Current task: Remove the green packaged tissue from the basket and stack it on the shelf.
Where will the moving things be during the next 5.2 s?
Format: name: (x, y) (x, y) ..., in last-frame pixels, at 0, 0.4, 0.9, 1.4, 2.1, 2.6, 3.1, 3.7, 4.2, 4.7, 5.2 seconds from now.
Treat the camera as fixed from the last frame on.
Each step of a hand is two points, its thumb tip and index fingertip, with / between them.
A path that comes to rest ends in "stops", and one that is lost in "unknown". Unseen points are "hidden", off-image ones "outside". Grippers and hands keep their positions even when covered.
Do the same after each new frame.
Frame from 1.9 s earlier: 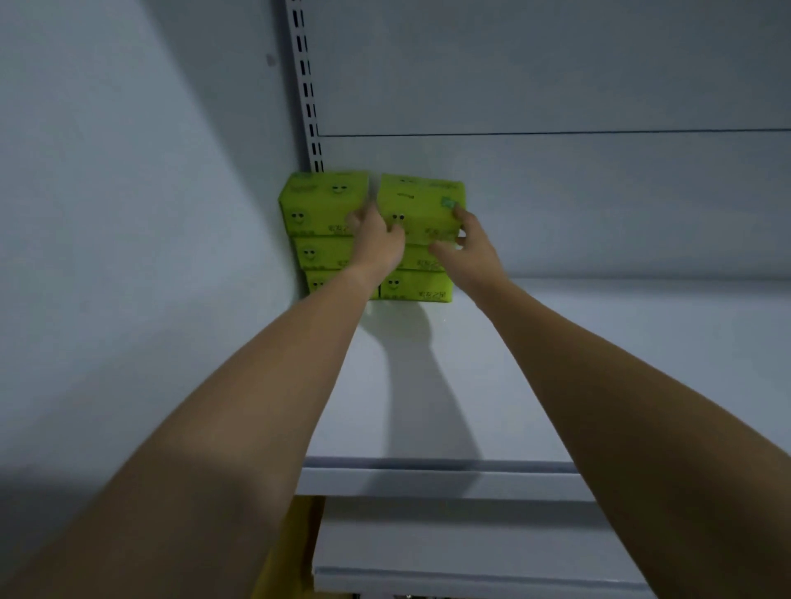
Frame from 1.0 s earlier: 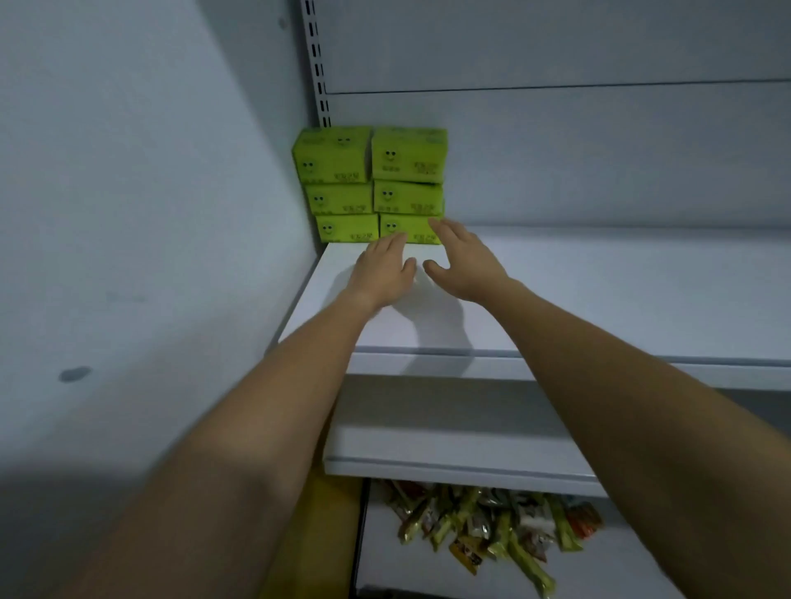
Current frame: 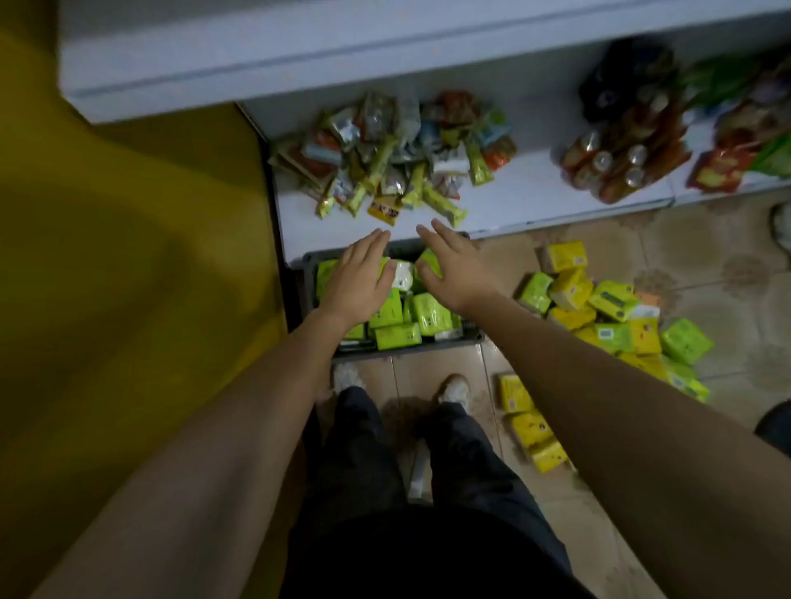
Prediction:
green tissue pack: (398, 336) (398, 336) (397, 334) (398, 331) (385, 43) hidden hidden hidden hidden hidden hidden
left hand: (393, 259)/(385, 228) (383, 338)/(375, 321) (394, 336)/(385, 324) (383, 332)/(373, 324) (252, 67)/(275, 55) unknown
right hand: (415, 259)/(422, 224) (403, 335)/(408, 316) (406, 331)/(412, 317) (413, 329)/(428, 319) (452, 36)/(485, 45) unknown

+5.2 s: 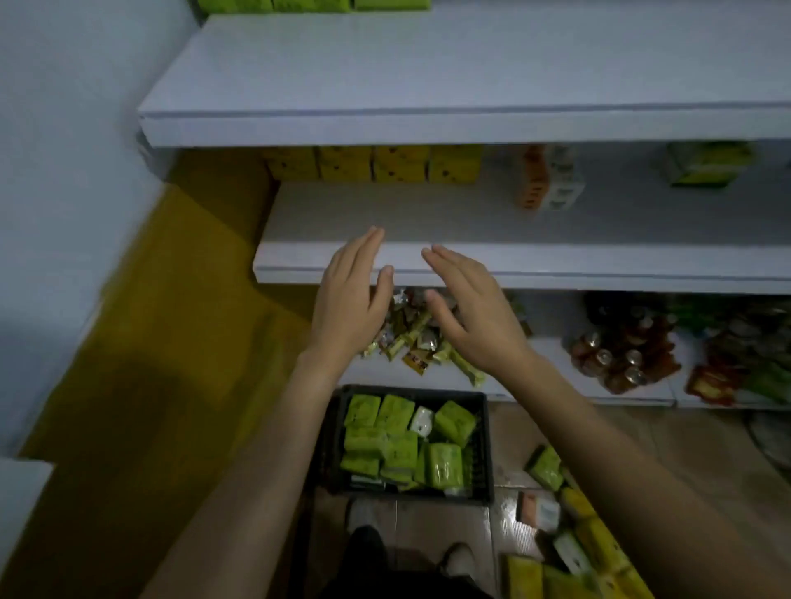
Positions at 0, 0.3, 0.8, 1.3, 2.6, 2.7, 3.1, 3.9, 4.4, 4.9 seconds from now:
green tissue pack: (365, 441) (365, 441) (368, 440) (366, 438) (414, 201) (402, 148) outside outside outside outside
left hand: (390, 263)/(379, 227) (404, 368)/(399, 349) (355, 439)/(349, 428) (357, 441)/(341, 433) (328, 176)/(324, 176) (312, 123)/(313, 121) outside outside outside outside
right hand: (425, 289)/(423, 252) (428, 392)/(428, 370) (398, 454)/(401, 444) (374, 447)/(388, 442) (485, 131)/(470, 169) (484, 68)/(465, 121) outside outside outside outside

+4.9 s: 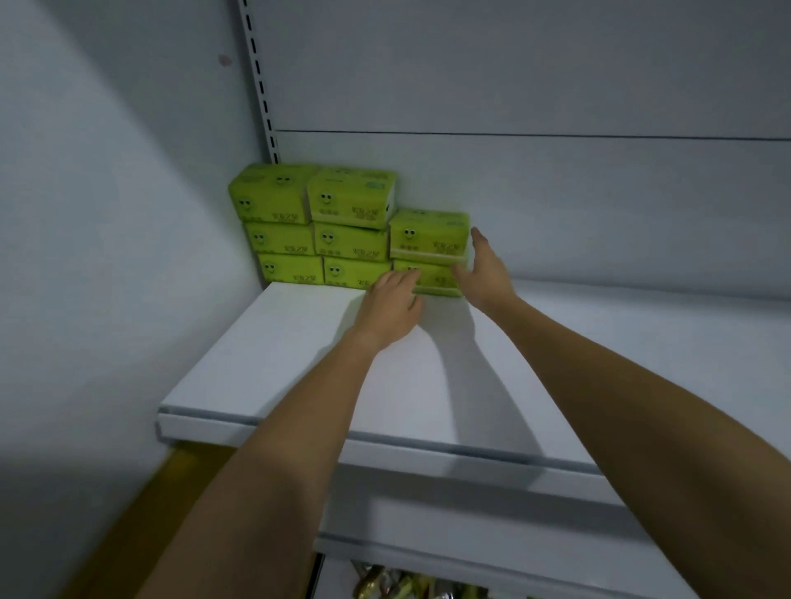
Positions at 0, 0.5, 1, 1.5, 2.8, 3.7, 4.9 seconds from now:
green tissue pack: outside outside outside outside outside (419, 439) (440, 201)
left hand: (418, 292)/(416, 263) (370, 448)/(374, 396) outside outside outside (349, 404)/(354, 400) (419, 229)/(399, 205)
right hand: (453, 263)/(474, 230) (398, 433)/(410, 381) outside outside outside (440, 495)/(473, 408) (457, 225)/(471, 190)

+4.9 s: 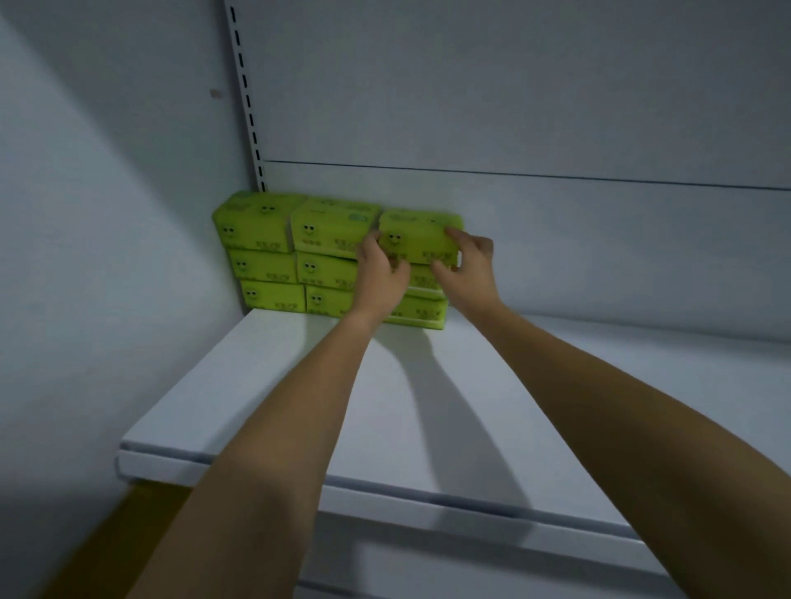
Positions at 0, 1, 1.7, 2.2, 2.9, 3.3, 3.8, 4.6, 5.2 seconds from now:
green tissue pack: outside outside outside outside outside outside outside (515, 393) (497, 326)
left hand: (399, 263)/(380, 239) (355, 489)/(360, 425) outside outside outside outside outside (477, 374)/(472, 358) (463, 333)/(460, 323)
right hand: (436, 261)/(451, 227) (379, 478)/(399, 413) outside outside outside outside outside (528, 417)/(561, 363) (512, 337)/(527, 312)

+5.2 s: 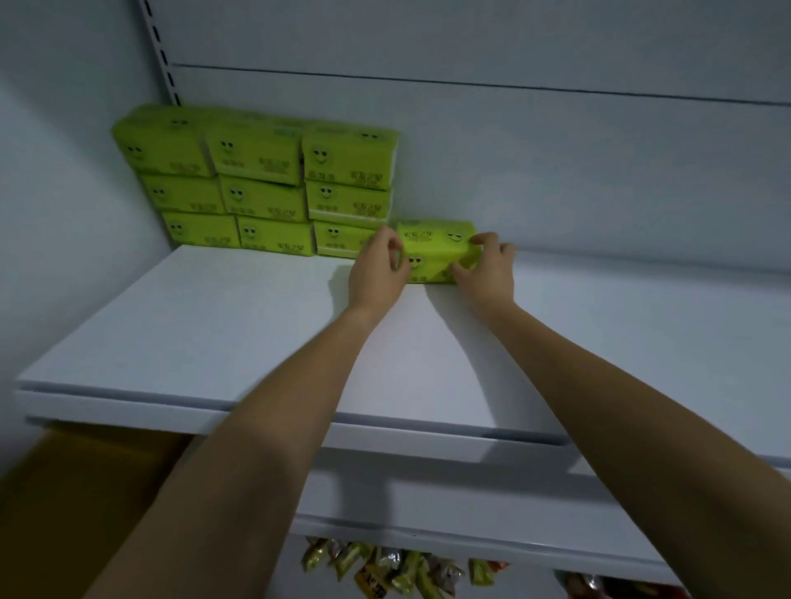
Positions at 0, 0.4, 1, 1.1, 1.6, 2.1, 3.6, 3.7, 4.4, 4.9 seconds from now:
green tissue pack: outside outside outside outside outside outside outside outside (351, 380) (465, 196)
left hand: (406, 262)/(402, 251) (405, 273)/(397, 261) (350, 409)/(358, 356) (350, 455)/(359, 397) outside outside outside outside (328, 385)/(302, 327) (429, 232)/(410, 198)
right hand: (456, 264)/(473, 239) (443, 275)/(461, 241) (387, 389)/(413, 335) (379, 433)/(406, 372) outside outside outside outside (391, 407)/(430, 351) (476, 222)/(503, 192)

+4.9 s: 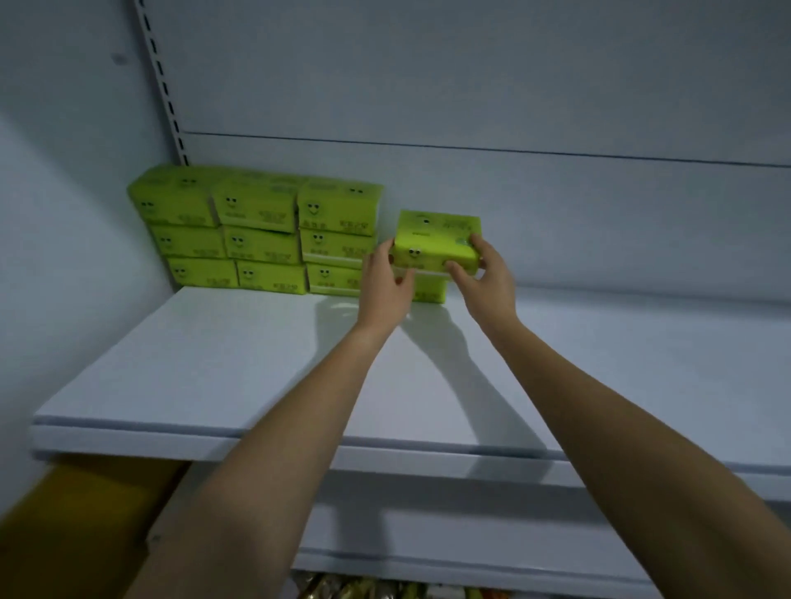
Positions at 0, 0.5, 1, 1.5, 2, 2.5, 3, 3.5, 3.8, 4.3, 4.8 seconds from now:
green tissue pack: (438, 242) (414, 242) stops
green tissue pack: outside outside outside outside outside outside outside outside outside (236, 501) (401, 329)
left hand: (408, 272)/(391, 243) (410, 291)/(401, 261) (372, 397)/(373, 354) outside outside outside outside outside outside (164, 529)/(177, 452) (351, 316)/(361, 272)
right hand: (449, 263)/(471, 237) (429, 254)/(445, 229) (400, 374)/(414, 330) outside outside outside outside outside outside (218, 594)/(267, 496) (394, 372)/(435, 315)

